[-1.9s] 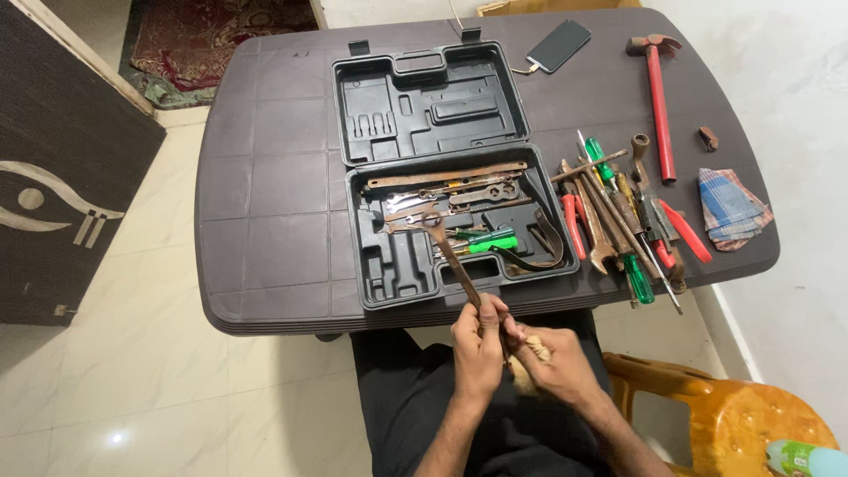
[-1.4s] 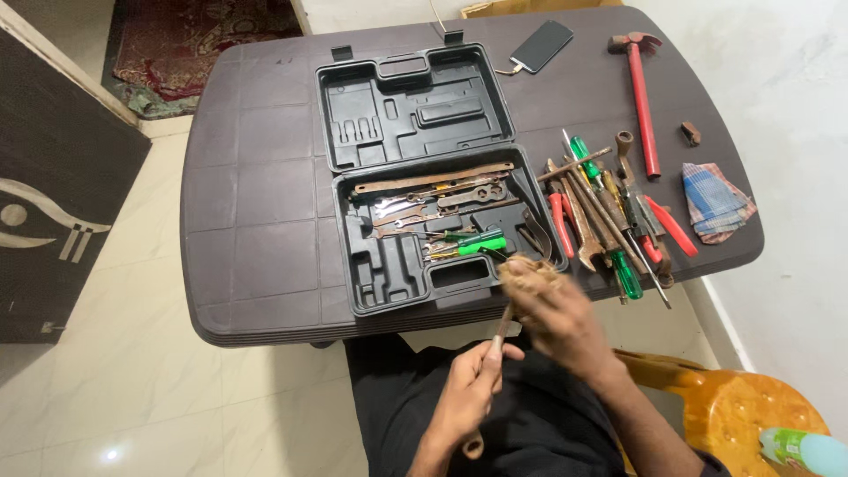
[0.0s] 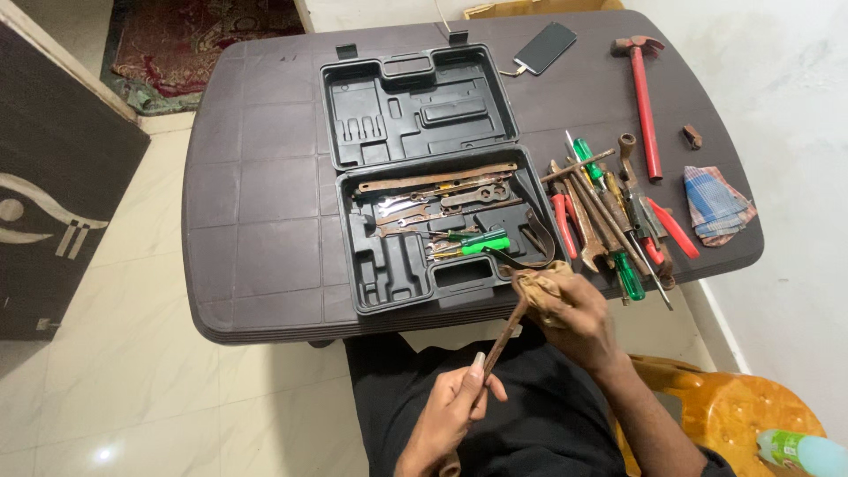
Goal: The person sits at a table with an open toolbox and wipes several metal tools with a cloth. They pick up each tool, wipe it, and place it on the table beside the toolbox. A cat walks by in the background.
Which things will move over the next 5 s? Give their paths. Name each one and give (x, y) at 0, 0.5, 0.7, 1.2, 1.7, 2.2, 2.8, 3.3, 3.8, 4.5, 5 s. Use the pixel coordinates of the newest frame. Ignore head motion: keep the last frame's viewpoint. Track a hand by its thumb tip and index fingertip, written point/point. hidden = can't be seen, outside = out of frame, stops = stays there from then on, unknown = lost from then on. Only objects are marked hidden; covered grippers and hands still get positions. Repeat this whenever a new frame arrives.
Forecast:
tan wiping cloth: (543, 288) (532, 297) (545, 331) (576, 363) (570, 355) (562, 319) (547, 330) (504, 360) (507, 382) (528, 349) (501, 308)
large rusty ring spanner: (486, 368) (489, 368) (482, 368) (490, 361) (496, 371) (499, 374) (440, 322) (419, 305) (425, 314) (428, 311) (469, 314)
left hand: (476, 361)/(498, 400) (484, 374)/(489, 399) (482, 369)/(472, 391) (494, 364)/(487, 373) (495, 381)/(494, 386) (498, 383)/(502, 402) (429, 317)/(453, 338) (404, 306)/(437, 318) (426, 326)/(448, 335) (412, 301)/(434, 314) (455, 308)/(479, 334)
right hand: (526, 310)/(532, 295) (522, 315)/(518, 290) (523, 332)/(515, 301) (588, 310)/(548, 304) (571, 323)/(555, 327) (549, 311)/(548, 309) (544, 323)/(535, 322) (484, 380)/(484, 358) (491, 385)/(484, 375) (535, 344)/(533, 352) (510, 329)/(502, 294)

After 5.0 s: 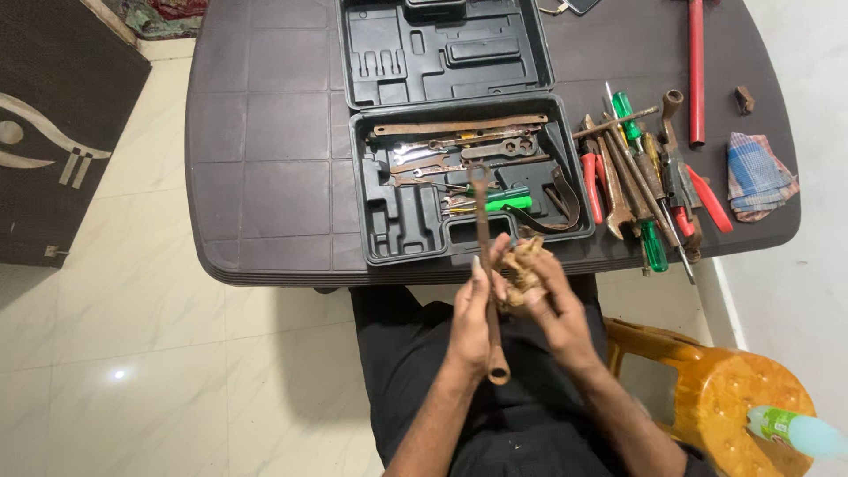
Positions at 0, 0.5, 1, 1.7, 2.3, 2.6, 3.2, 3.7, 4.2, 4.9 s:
tan wiping cloth: (522, 272) (442, 268) (478, 262) (503, 312) (505, 313) (504, 315) (507, 311) (579, 291) (600, 296) (608, 286)
large rusty ring spanner: (488, 276) (411, 273) (452, 269) (634, 154) (613, 179) (617, 184) (609, 177) stops
left hand: (473, 267)/(496, 296) (396, 275)/(427, 288) (477, 282)/(479, 276) (517, 312)/(503, 325) (517, 312)/(504, 325) (517, 312)/(503, 325) (511, 311)/(503, 314) (528, 250)/(513, 239) (455, 148)/(461, 137) (447, 151)/(456, 137)
right hand: (529, 293)/(523, 256) (575, 269)/(524, 245) (507, 333)/(499, 309) (653, 226)/(650, 213) (630, 231)/(631, 219) (624, 229)/(637, 215) (607, 260)/(655, 229) (564, 298)/(581, 264) (585, 302)/(602, 270) (597, 292)/(611, 261)

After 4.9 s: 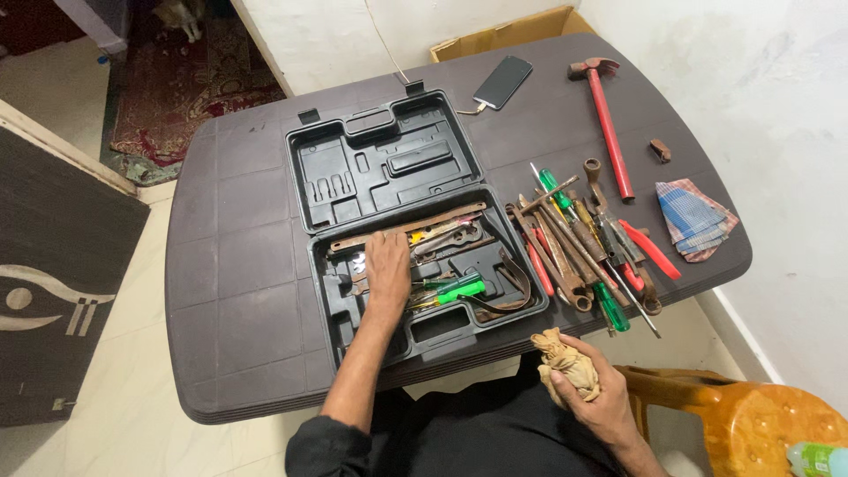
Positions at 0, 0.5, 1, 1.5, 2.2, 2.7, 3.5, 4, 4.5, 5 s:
tan wiping cloth: (566, 366) (529, 311) (491, 354) (490, 345) (492, 341) (480, 383) (480, 379) (473, 410) (487, 357) (507, 385)
slim steel ring spanner: hidden (482, 308) (495, 342) (479, 382) (484, 388) (463, 361) (381, 369) (396, 367) (460, 401) (454, 418)
left hand: (397, 258)/(402, 245) (479, 347)/(485, 341) (483, 384)/(479, 363) (473, 399)/(477, 408) (469, 399)/(477, 414) (444, 368)/(431, 341) (335, 355)/(345, 357) (397, 371)/(425, 370) (455, 416)/(458, 425) (444, 431)/(434, 409)
right hand: (556, 374)/(565, 339) (554, 300)/(531, 274) (490, 354)/(483, 342) (488, 339)/(478, 337) (489, 334)/(478, 333) (469, 392)/(469, 374) (480, 399)/(472, 361) (453, 403)/(457, 380) (489, 379)/(492, 341) (498, 374)/(489, 375)

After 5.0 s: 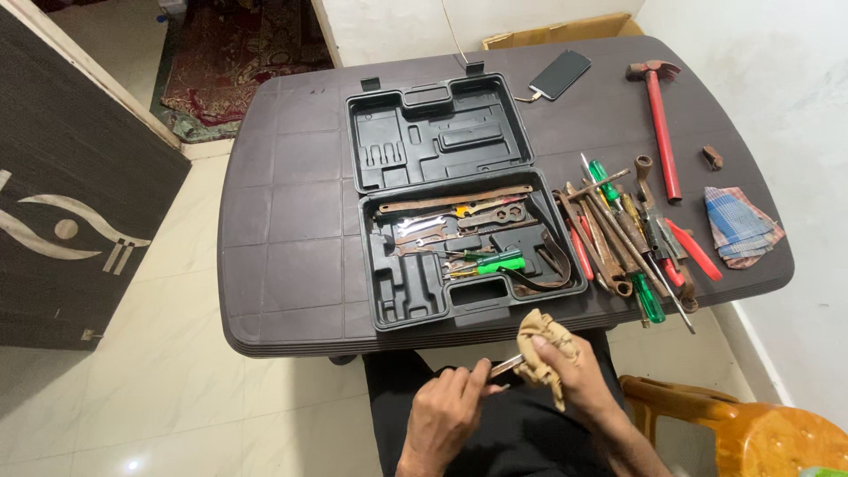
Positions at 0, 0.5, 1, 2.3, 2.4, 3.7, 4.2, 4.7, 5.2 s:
tan wiping cloth: (545, 352) (563, 337) (608, 297) (517, 345) (523, 340) (584, 316) (520, 351) (500, 365) (564, 353)
slim steel ring spanner: (498, 370) (520, 364) (515, 351) (517, 338) (520, 342) (513, 357) (508, 337) (474, 343) (450, 339)
left hand: (488, 380)/(479, 360) (513, 364)/(513, 376) (507, 373)/(518, 354) (463, 350)/(503, 382) (480, 355)/(501, 392) (517, 369)/(529, 383) (506, 366)/(522, 360) (459, 354)/(485, 329) (450, 335)/(474, 345)
right hand: (538, 341)/(527, 342) (564, 338)/(551, 322) (596, 305)/(609, 285) (510, 372)/(501, 356) (512, 378)/(507, 362) (564, 312)/(583, 297) (515, 380)/(500, 336) (508, 412)/(481, 370) (556, 351)/(550, 334)

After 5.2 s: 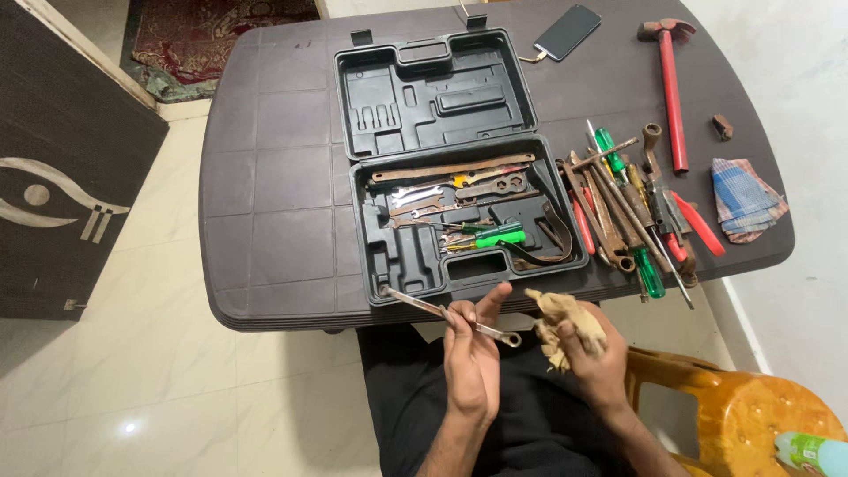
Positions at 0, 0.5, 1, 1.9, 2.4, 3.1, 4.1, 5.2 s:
tan wiping cloth: (564, 327) (541, 358) (521, 329) (487, 364) (468, 359) (484, 362) (490, 362) (594, 320)
slim steel ring spanner: (449, 315) (463, 326) (506, 353) (519, 366) (632, 209) (622, 218) (604, 215) (604, 215)
left hand: (450, 312)/(475, 322) (488, 320)/(507, 338) (509, 350)/(514, 331) (505, 386)/(485, 383) (480, 372)/(459, 368) (497, 375)/(475, 374) (508, 380)/(486, 372) (405, 223)/(392, 199)
right hand: (557, 325)/(551, 308) (529, 340)/(515, 335) (553, 356)/(517, 306) (575, 367)/(546, 338) (659, 248)/(672, 235) (640, 254)/(652, 242) (628, 276)/(633, 246) (579, 330)/(597, 292)

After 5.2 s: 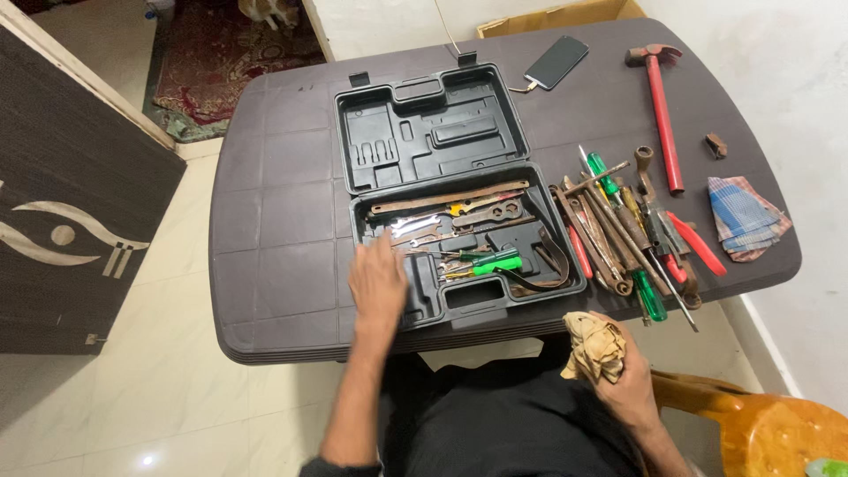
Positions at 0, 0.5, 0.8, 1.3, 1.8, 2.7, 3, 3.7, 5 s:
tan wiping cloth: (594, 347) (595, 348) (596, 344) (594, 347) (584, 345) (542, 320) (529, 323) (591, 285) (673, 259)
long dark-handled screwdriver: hidden hidden (433, 208) (431, 212) (437, 210) (549, 284) (535, 313) (548, 370) (538, 374)
left hand: (403, 255)/(389, 232) (381, 225)/(365, 187) (369, 221)/(358, 189) (374, 224)/(365, 202) (383, 232)/(385, 218) (466, 368)/(481, 359) (497, 387)/(507, 379) (516, 417)/(532, 430) (492, 423)/(497, 462)
right hand: (579, 358)/(596, 318) (581, 363)/(595, 321) (583, 357)/(597, 315) (582, 360)/(593, 319) (578, 358)/(586, 317) (565, 328)/(555, 304) (535, 335)/(530, 308) (574, 287)/(577, 267) (693, 246)/(680, 229)

